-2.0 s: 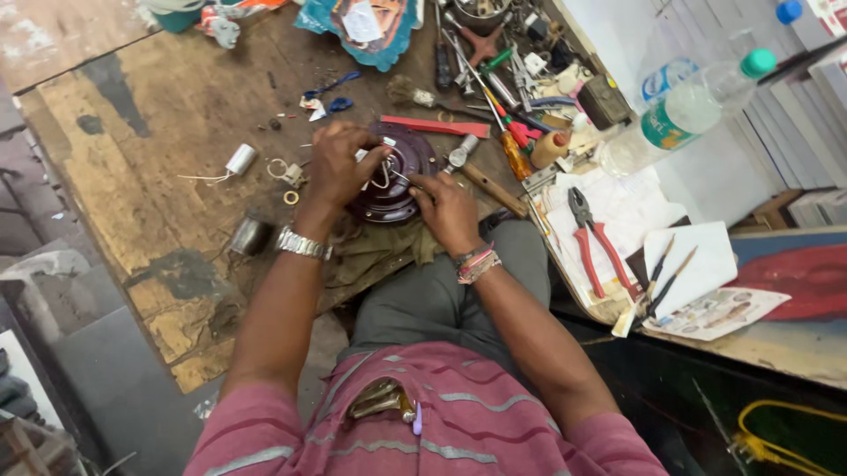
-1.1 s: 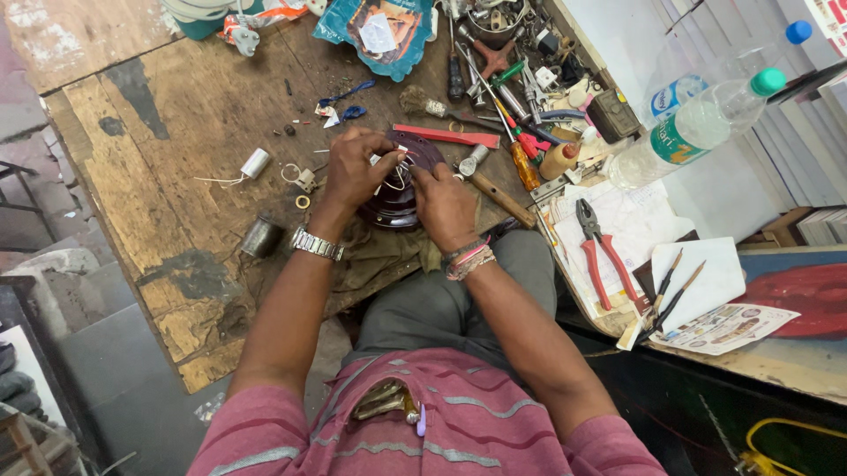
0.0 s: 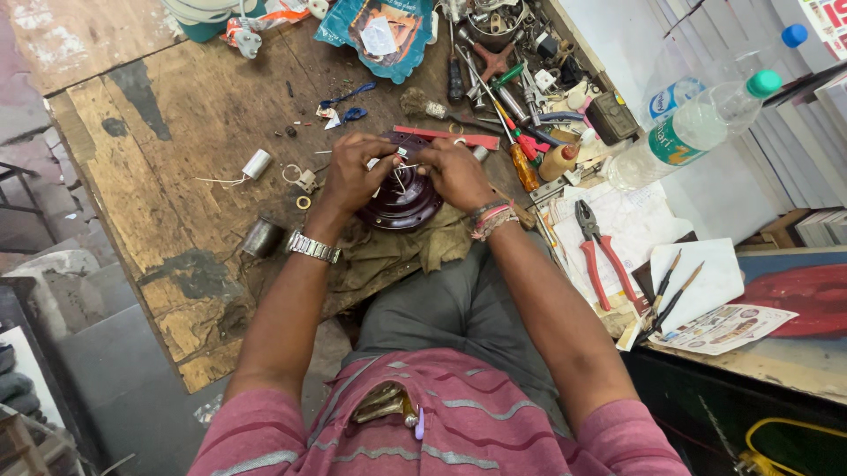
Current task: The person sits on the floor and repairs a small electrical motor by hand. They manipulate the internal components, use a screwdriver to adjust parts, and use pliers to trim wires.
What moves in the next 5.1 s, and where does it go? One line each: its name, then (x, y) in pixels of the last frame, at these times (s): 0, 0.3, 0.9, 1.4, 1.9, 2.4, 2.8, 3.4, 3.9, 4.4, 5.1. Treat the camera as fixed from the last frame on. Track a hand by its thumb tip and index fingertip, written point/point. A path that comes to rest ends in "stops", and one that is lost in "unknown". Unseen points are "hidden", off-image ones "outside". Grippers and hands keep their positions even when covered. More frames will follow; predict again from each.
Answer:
round maroon fan motor: (398, 182) (414, 192) (369, 169) stops
small green-handled screwdriver: hidden hidden hidden hidden (393, 167) hidden hidden hidden hidden hidden (370, 242)
left hand: (398, 160)/(393, 148) (402, 166)/(397, 155) (361, 186)/(354, 161) (363, 166)/(354, 141) (372, 143)/(363, 133) (376, 140)/(362, 136) (376, 142)/(369, 132) (373, 144)/(364, 138) (374, 145)/(369, 136) (364, 165)/(356, 149) (321, 185)/(316, 172)
right hand: (424, 170)/(411, 160) (428, 183)/(412, 170) (388, 178)/(371, 163) (390, 234)/(379, 221) (395, 176)/(394, 165) (397, 169)/(398, 162) (399, 159)/(389, 150) (405, 156)/(386, 144) (399, 163)/(389, 145) (395, 174)/(374, 156) (389, 247)/(370, 237)

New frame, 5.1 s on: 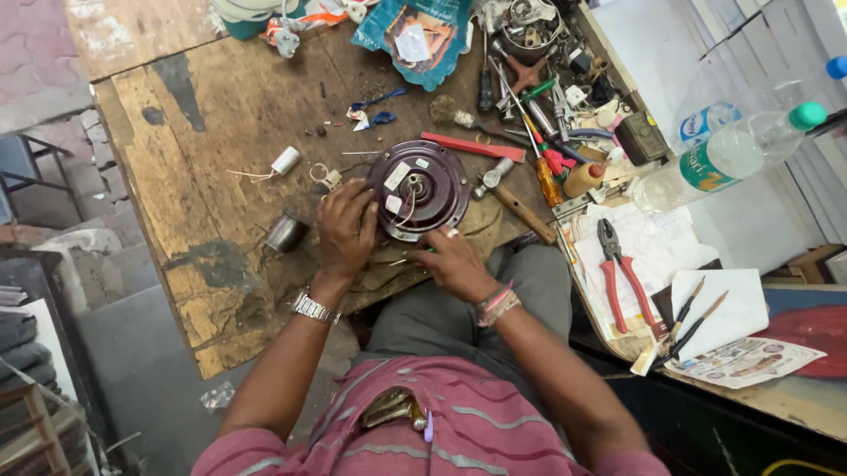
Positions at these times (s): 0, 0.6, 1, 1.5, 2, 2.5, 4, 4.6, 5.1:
small green-handled screwdriver: (410, 259) (471, 227) (470, 227) (472, 226) (465, 220) stops
beige plastic connector with ring: (326, 176) (326, 176) (326, 176) (326, 176) (326, 176) (326, 176) (433, 135) stops
left hand: (374, 205)/(370, 192) (419, 191)/(411, 188) (413, 224)/(403, 230) (411, 177)/(392, 180) (420, 178)/(397, 180) (418, 173)/(402, 168) (411, 123)/(419, 143) (417, 138)/(420, 153) (430, 152)/(433, 124)
right hand: (427, 265)/(411, 255) (462, 227)/(466, 219) (458, 225)/(464, 216) stops

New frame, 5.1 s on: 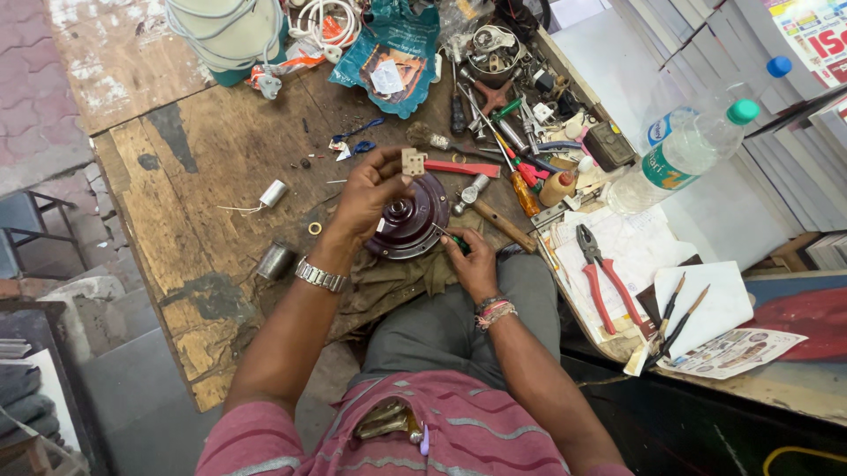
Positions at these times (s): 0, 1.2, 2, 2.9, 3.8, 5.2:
small green-handled screwdriver: (451, 237) (458, 236) (495, 217) (488, 182) (496, 188) (496, 188)
beige plastic connector with ring: (410, 163) (442, 169) (434, 175) (429, 180) (432, 175) (427, 158)
left hand: (409, 176)/(410, 150) (432, 183)/(430, 155) (425, 187)/(425, 159) (419, 189)/(421, 161) (425, 189)/(417, 165) (419, 172)/(413, 150)
right hand: (443, 238)/(448, 231) (447, 236)/(457, 220) (490, 213)/(497, 207) (480, 177)/(484, 175) (436, 295)/(439, 262) (468, 145)/(472, 141)

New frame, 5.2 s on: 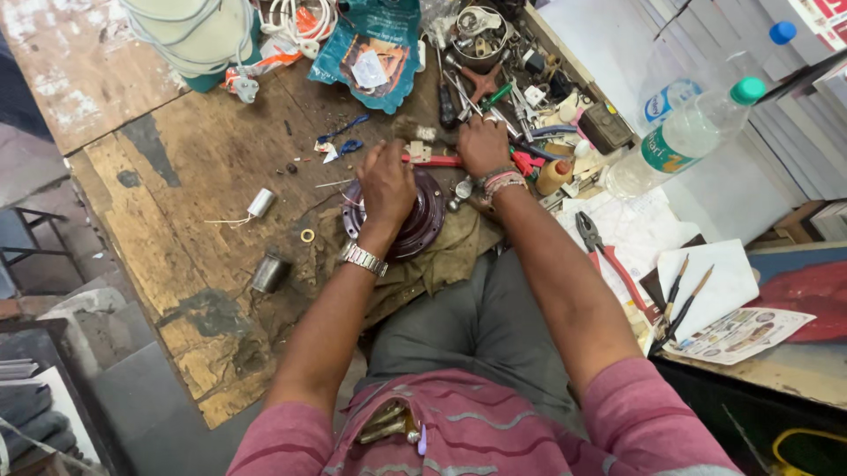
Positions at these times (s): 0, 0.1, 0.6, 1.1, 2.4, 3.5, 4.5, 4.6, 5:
dark-handled paintbrush: (433, 135) (432, 122) (451, 116) (425, 153) (474, 129) (460, 145) (463, 136) stops
right hand: (460, 135)/(463, 130) (454, 129)/(464, 117) (469, 129)/(481, 120) (439, 176)/(441, 161) (490, 152)/(488, 141) (485, 153)/(482, 139) (479, 183)/(480, 163) (469, 208)/(465, 192) (456, 225)/(448, 209)

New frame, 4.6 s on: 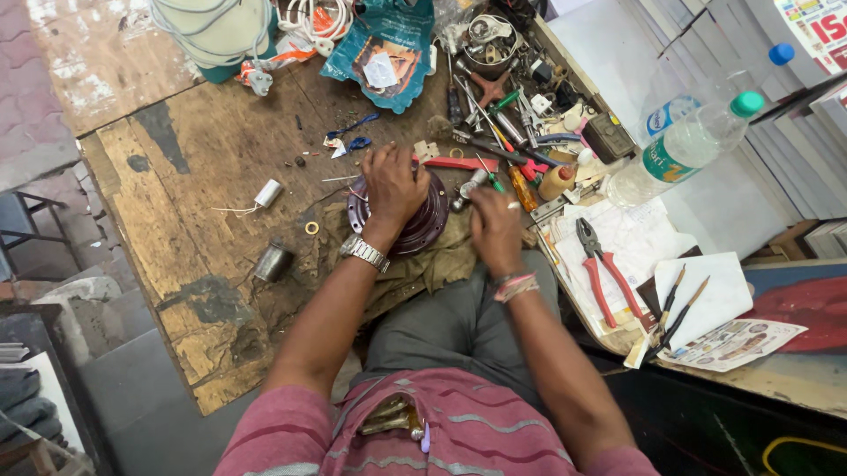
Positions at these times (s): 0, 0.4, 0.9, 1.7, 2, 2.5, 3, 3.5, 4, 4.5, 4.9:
beige plastic connector with ring: (423, 152) (426, 157) (389, 152) (395, 186) (390, 184) (392, 191) (392, 192) (388, 196) (387, 195) (406, 134) (447, 186)
left hand: (423, 167)/(410, 146) (421, 170)/(410, 149) (381, 152)/(388, 161) (387, 171)/(376, 158) (392, 177)/(393, 161) (394, 190)/(405, 174) (396, 189)/(403, 174) (391, 226)/(408, 167) (381, 216)/(402, 174) (413, 167)/(406, 110) (450, 204)/(445, 166)
right hand: (473, 211)/(470, 194) (460, 227)/(452, 210) (460, 223)/(457, 211) (460, 224)/(456, 213) (461, 225)/(457, 213) (460, 226)/(456, 214) (461, 225)/(455, 214) (459, 228)/(454, 217) (458, 229)/(453, 216) (456, 228)/(451, 215) (456, 225)/(468, 195)

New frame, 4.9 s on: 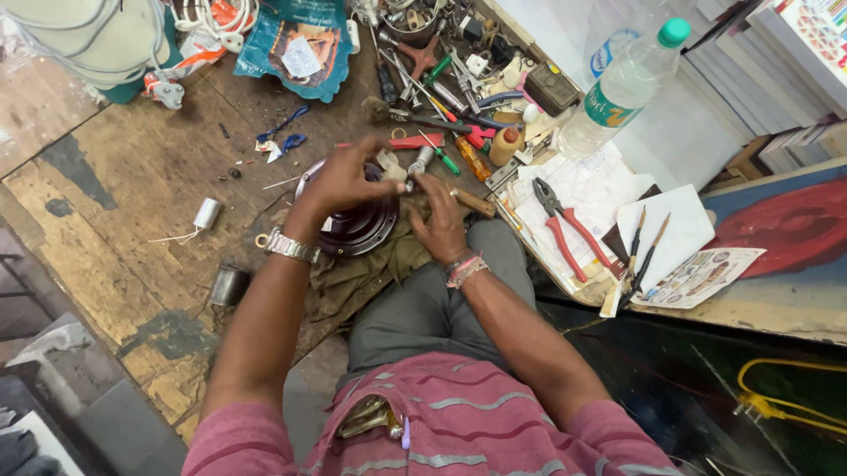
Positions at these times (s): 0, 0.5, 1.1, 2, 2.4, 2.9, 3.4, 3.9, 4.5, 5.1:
small green-handled screwdriver: (441, 155) (441, 155) (441, 155) (441, 155) (441, 155) (441, 155) (441, 155) (439, 155) (459, 160) (452, 160)
beige plastic connector with ring: (390, 168) (401, 163) (394, 154) (395, 151) (395, 153) (386, 149) (376, 142) stops
left hand: (397, 186)/(385, 147) (394, 168)/(393, 161) (381, 152)/(380, 145) (398, 173)/(385, 133) (389, 169)/(383, 138) (382, 165)/(372, 140) (372, 158)/(363, 131) (372, 159)/(362, 136) (373, 158)/(362, 132) (373, 156)/(363, 128)
right hand: (409, 206)/(413, 173) (407, 156)/(410, 136) (404, 162)/(410, 136) (410, 151)/(410, 136) (407, 152)/(409, 136) (422, 191)/(427, 171) (422, 200)/(416, 190) (421, 181)/(432, 178) (438, 181)/(457, 166) (420, 194)/(416, 183)

